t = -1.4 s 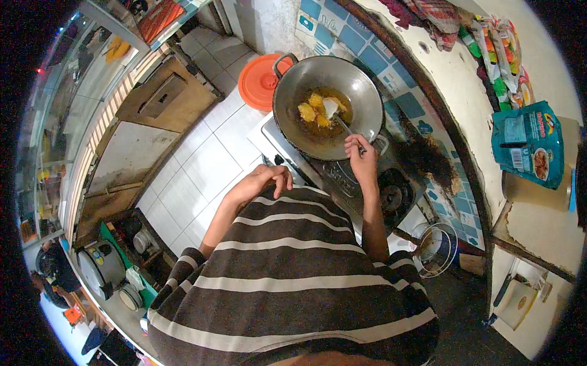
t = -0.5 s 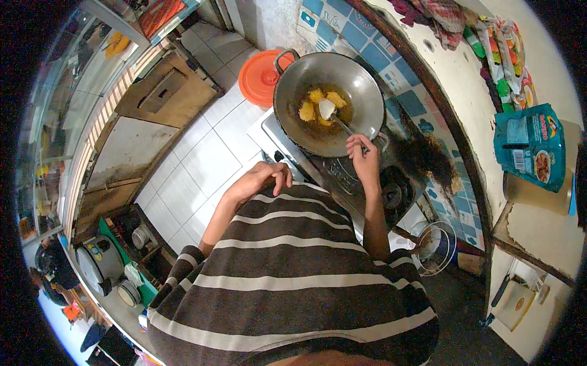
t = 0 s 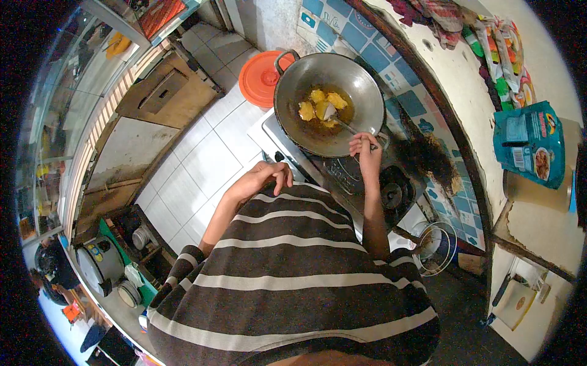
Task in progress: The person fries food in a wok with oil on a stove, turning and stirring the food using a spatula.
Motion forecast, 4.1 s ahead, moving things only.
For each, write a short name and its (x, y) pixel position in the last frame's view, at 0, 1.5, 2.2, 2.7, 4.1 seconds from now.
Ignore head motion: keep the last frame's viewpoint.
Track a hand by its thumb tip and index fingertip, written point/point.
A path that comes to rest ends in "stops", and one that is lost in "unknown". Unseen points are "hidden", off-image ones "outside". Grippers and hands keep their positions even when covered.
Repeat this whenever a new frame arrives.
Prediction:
metal spatula: (343, 124) (347, 125) (350, 126) (338, 126) (339, 112)
yellow fritter piece: (306, 111) (306, 111) (306, 111) (306, 111) (310, 95)
right hand: (363, 135)/(355, 137) (363, 131)/(356, 133) (376, 126)/(366, 129) (373, 119)/(363, 125) (361, 129)/(355, 132)

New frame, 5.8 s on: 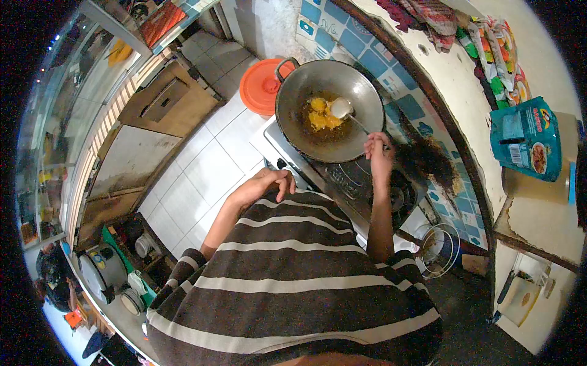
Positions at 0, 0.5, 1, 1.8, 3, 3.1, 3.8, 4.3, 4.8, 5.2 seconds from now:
metal spatula: (356, 122) (363, 123) (350, 128) (361, 127) (359, 133) (360, 133) (350, 128) (363, 124) (360, 138) (353, 137)
yellow fritter piece: (331, 108) (329, 107) (329, 107) (329, 107) (329, 107) (329, 107) (330, 104) (345, 107) stops
left hand: (284, 170)/(278, 199) (285, 171)/(278, 200) (271, 158)/(262, 187) (261, 175)/(271, 168) (280, 191)/(290, 183) (284, 191)/(294, 183) (275, 197)/(283, 187) stops
right hand: (376, 137)/(369, 138) (370, 141)/(367, 141) (360, 137)/(359, 138) (354, 152)/(351, 150) (357, 140)/(358, 136) (365, 140)/(369, 135) (365, 138)/(357, 136) (363, 147)/(359, 145) (368, 155)/(362, 158) (354, 158)/(352, 157)

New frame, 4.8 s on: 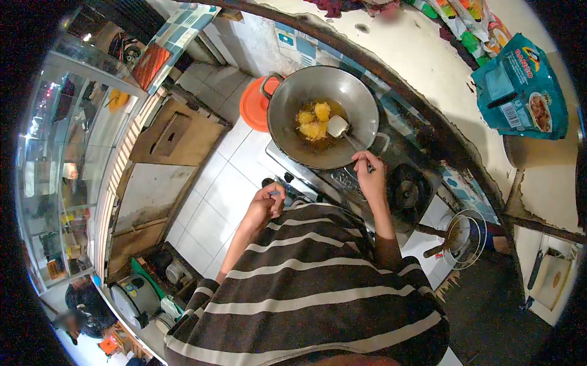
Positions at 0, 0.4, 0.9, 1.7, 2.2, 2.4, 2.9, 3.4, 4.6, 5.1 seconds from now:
metal spatula: (349, 139) (342, 139) (334, 143) (343, 133) (340, 134) (356, 126) (353, 135) (346, 127) (343, 129) (337, 134)
yellow fritter piece: (312, 131) (312, 131) (300, 130) (309, 135) stops
yellow fritter piece: (322, 112) (322, 112) (322, 112) (322, 112) (322, 112) (322, 112) (322, 112) (320, 107) hidden (329, 126)
right hand: (361, 155)/(355, 158) (348, 160)/(345, 160) (351, 154)/(345, 160) (358, 152)/(352, 155) (357, 149)/(350, 153) (364, 150)/(360, 154) (359, 151)/(355, 154) (359, 141)/(353, 146) (354, 150)/(350, 154) (355, 135)/(348, 144)

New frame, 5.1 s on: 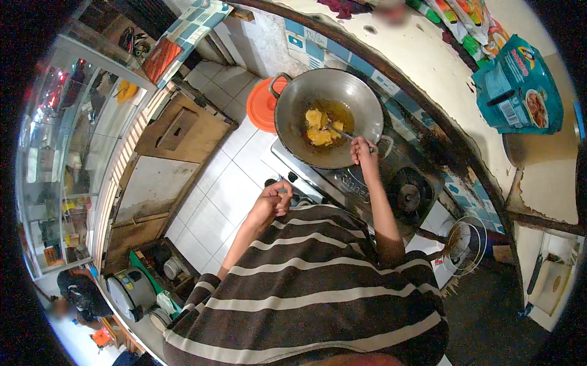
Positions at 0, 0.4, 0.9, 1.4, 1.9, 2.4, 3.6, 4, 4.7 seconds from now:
metal spatula: (342, 134) (352, 127) (351, 118) (338, 123) (339, 132) (349, 122) (348, 143) (344, 142) (336, 142)
yellow fritter piece: (317, 136) (317, 136) (317, 136) (317, 136) (317, 136) (317, 136) (317, 136) (304, 130) (299, 133)
yellow fritter piece: (315, 118) (326, 110) (325, 104) (293, 117) stops
right hand: (360, 136)/(353, 144) (369, 136)/(363, 141) (359, 140)/(355, 142) (346, 156)/(343, 156) (352, 157)/(349, 161) (358, 152)/(355, 155) (372, 161)/(365, 166) (368, 157)/(363, 163) (365, 156)/(358, 160)

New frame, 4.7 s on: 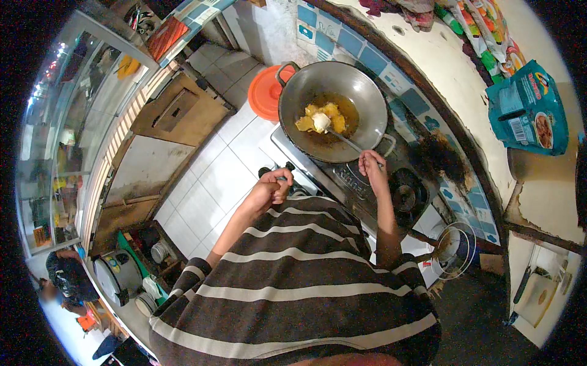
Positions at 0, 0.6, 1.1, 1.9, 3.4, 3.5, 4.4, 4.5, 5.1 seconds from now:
metal spatula: (340, 136) (351, 138) (341, 114) (358, 115) (352, 129) (347, 129) (349, 135) (351, 132) (343, 137)
yellow fritter piece: (305, 124) (317, 123) stops
yellow fritter piece: (338, 122) (338, 122) (338, 122) (338, 122) hidden hidden (347, 111) (346, 111) (339, 110)
left hand: (282, 192)/(289, 184) (281, 193)/(288, 183) (270, 205)/(273, 194) (278, 196)/(283, 188) stops
right hand: (368, 153)/(361, 156) (364, 160)/(365, 165) (354, 142)/(354, 146) (362, 145)/(362, 145) (363, 152)/(360, 158) (358, 152)/(354, 160) (356, 158)/(353, 162) (357, 157)/(355, 161) (348, 160)/(348, 163)

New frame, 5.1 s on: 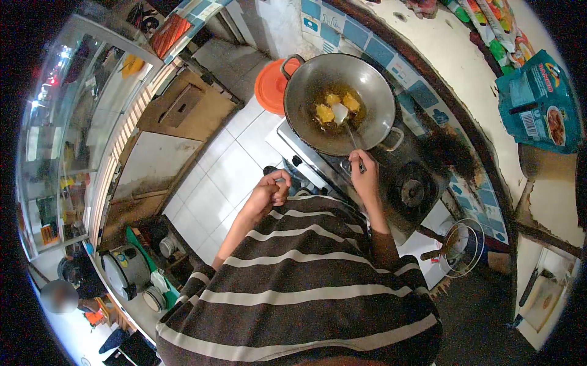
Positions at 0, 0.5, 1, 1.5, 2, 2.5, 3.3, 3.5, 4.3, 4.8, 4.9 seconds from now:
metal spatula: (349, 130) (360, 116) (349, 124) (347, 129) (348, 128) (369, 114) (353, 127) (354, 125) (363, 128) (351, 126) (353, 126)
yellow fritter piece: (350, 102) (350, 102) (350, 102) (350, 102) (350, 102) (350, 102) (336, 107) (338, 107) (336, 112) hidden hidden
left hand: (282, 193)/(288, 183) (285, 191)/(290, 183) (289, 190)/(294, 184) (286, 193)/(291, 183) (279, 198)/(282, 189) (279, 208)/(283, 199) (275, 206)/(280, 197) (276, 209)/(281, 200) (274, 204)/(281, 195) (269, 207)/(274, 198) (260, 207)/(265, 198)
right hand: (354, 153)/(353, 157) (379, 133)/(373, 137) (360, 138)/(353, 140) (369, 144)/(361, 148) (369, 138)/(360, 143) (373, 143)/(370, 143) (369, 138)/(363, 140) (367, 136)/(362, 139) (371, 154)/(367, 157) (354, 155)/(352, 155) (355, 150)/(354, 151)

